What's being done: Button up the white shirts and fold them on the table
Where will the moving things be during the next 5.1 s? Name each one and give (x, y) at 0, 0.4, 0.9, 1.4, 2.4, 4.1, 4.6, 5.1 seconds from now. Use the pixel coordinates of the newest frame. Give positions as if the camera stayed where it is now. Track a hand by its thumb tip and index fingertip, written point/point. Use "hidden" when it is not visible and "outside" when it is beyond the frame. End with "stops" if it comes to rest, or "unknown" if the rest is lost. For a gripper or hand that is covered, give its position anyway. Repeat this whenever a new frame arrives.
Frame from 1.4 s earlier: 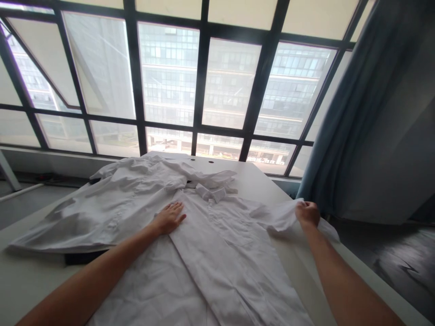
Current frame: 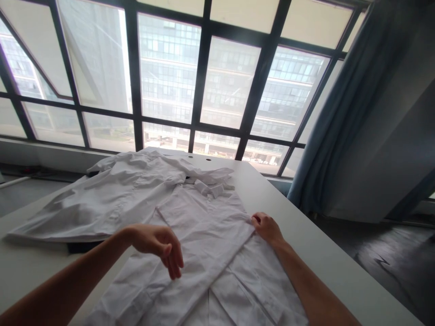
white button-up shirt: (207, 249) (209, 252) (205, 248) (205, 251) (213, 231) (208, 257) (216, 261) (221, 262)
left hand: (173, 250)/(183, 273) (192, 257)/(200, 238) (187, 236)/(188, 216) (184, 229)/(180, 213) (184, 178)/(181, 178) (147, 242)/(141, 230) (154, 271)/(163, 255) unknown
right hand: (254, 218)/(251, 221) (258, 220)/(257, 220) (234, 207)/(236, 202) (232, 208)/(235, 202) (245, 190)/(245, 190) (262, 245)/(266, 240) (278, 277)/(264, 260) (278, 281)/(260, 255)

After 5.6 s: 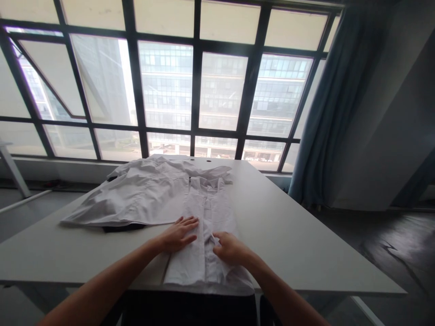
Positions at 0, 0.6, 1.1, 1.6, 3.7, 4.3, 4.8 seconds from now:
white button-up shirt: (209, 230) (209, 231) (214, 245) (210, 216) (214, 225) (211, 216) (212, 215)
left hand: (195, 237)/(201, 225) (203, 258)/(206, 232) (199, 205)/(200, 198) (199, 187)/(198, 183) (195, 240)/(204, 238) (195, 207)/(195, 211) (192, 211)/(185, 204)
right hand: (216, 248)/(207, 242) (213, 234)/(215, 227) (200, 236)/(195, 215) (195, 243)/(189, 221) (235, 231)/(233, 235) (230, 215)/(233, 219) (232, 218)/(236, 213)

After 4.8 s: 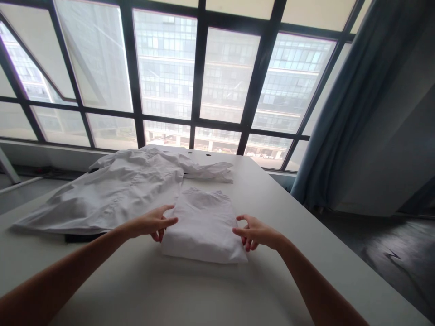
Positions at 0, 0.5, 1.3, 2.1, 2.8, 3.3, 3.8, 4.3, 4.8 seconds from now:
white button-up shirt: (205, 225) (204, 226) (201, 244) (195, 244) (181, 244) (187, 236) (192, 222) (272, 206) (276, 196)
left hand: (180, 220)/(174, 208) (176, 243)/(177, 229) (199, 249)/(206, 233) (187, 225)/(189, 211) (186, 224)/(187, 210) (186, 225)/(185, 210) (182, 221)/(180, 208) (181, 223)/(181, 211) (176, 228)/(178, 223)
right hand: (230, 231)/(235, 221) (235, 248)/(232, 224) (209, 226)/(210, 216) (214, 222)/(215, 209) (202, 228)/(208, 212) (172, 288)/(173, 253) (211, 257)/(209, 233) (263, 214)/(264, 209) (268, 205)/(268, 201)

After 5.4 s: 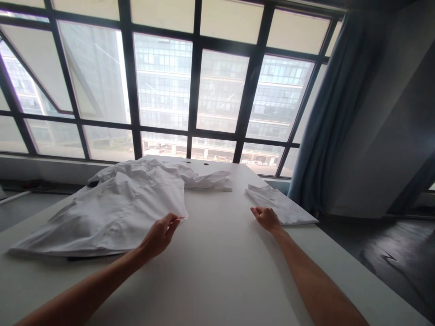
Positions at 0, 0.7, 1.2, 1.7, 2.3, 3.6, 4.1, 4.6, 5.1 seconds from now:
white button-up shirt: (124, 206) (168, 242) (171, 244) (219, 231) (205, 231) (207, 241) (206, 235) (206, 237) (206, 239)
left hand: (180, 218)/(179, 224) (161, 217)/(163, 212) (144, 215)/(150, 208) (170, 231)/(181, 222) (163, 224)/(167, 214) (187, 209)/(185, 210) (201, 206)/(198, 208) (202, 205)/(199, 206) (207, 202)/(202, 208)
right hand: (252, 208)/(254, 214) (223, 205)/(224, 191) (236, 189)/(236, 189) (255, 200)/(252, 198) (218, 215)/(218, 206) (211, 209)/(216, 211) (206, 206)/(208, 207) (204, 205)/(205, 206) (204, 203)/(204, 205)

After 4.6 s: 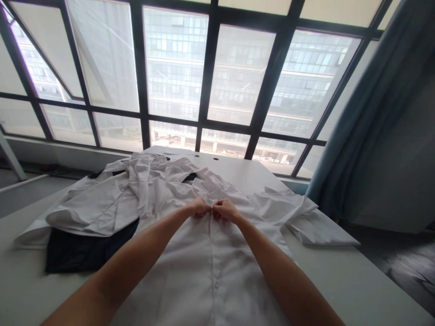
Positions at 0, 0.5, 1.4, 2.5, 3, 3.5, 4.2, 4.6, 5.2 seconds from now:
white button-up shirt: (212, 249) (213, 252) (212, 252) (216, 261) (212, 242) (212, 247) stops
left hand: (210, 209)/(206, 212) (216, 207)/(210, 214) (214, 207)/(208, 214) (208, 224)/(209, 214) unknown
right hand: (212, 210)/(213, 212) (212, 208)/(212, 211) (210, 210)/(211, 212) (220, 216)/(221, 214) (213, 194)/(206, 181) (226, 188)/(228, 195) (230, 187)/(234, 196) (232, 187)/(230, 194) (239, 185)/(236, 190)

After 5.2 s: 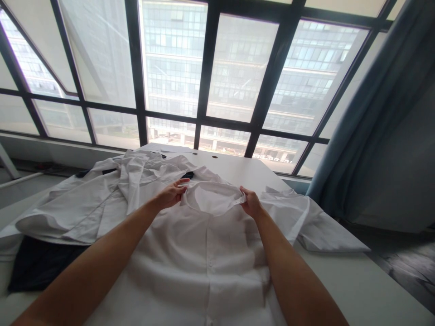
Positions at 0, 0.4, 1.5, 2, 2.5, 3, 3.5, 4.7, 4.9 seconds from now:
right hand: (238, 186)/(235, 191) (234, 193)/(226, 187) (227, 197)/(225, 188) (220, 195)/(222, 192) (228, 197)/(226, 189) (223, 204)/(218, 205) (208, 209)/(207, 208) (209, 199)/(206, 199) (208, 198)/(206, 198)

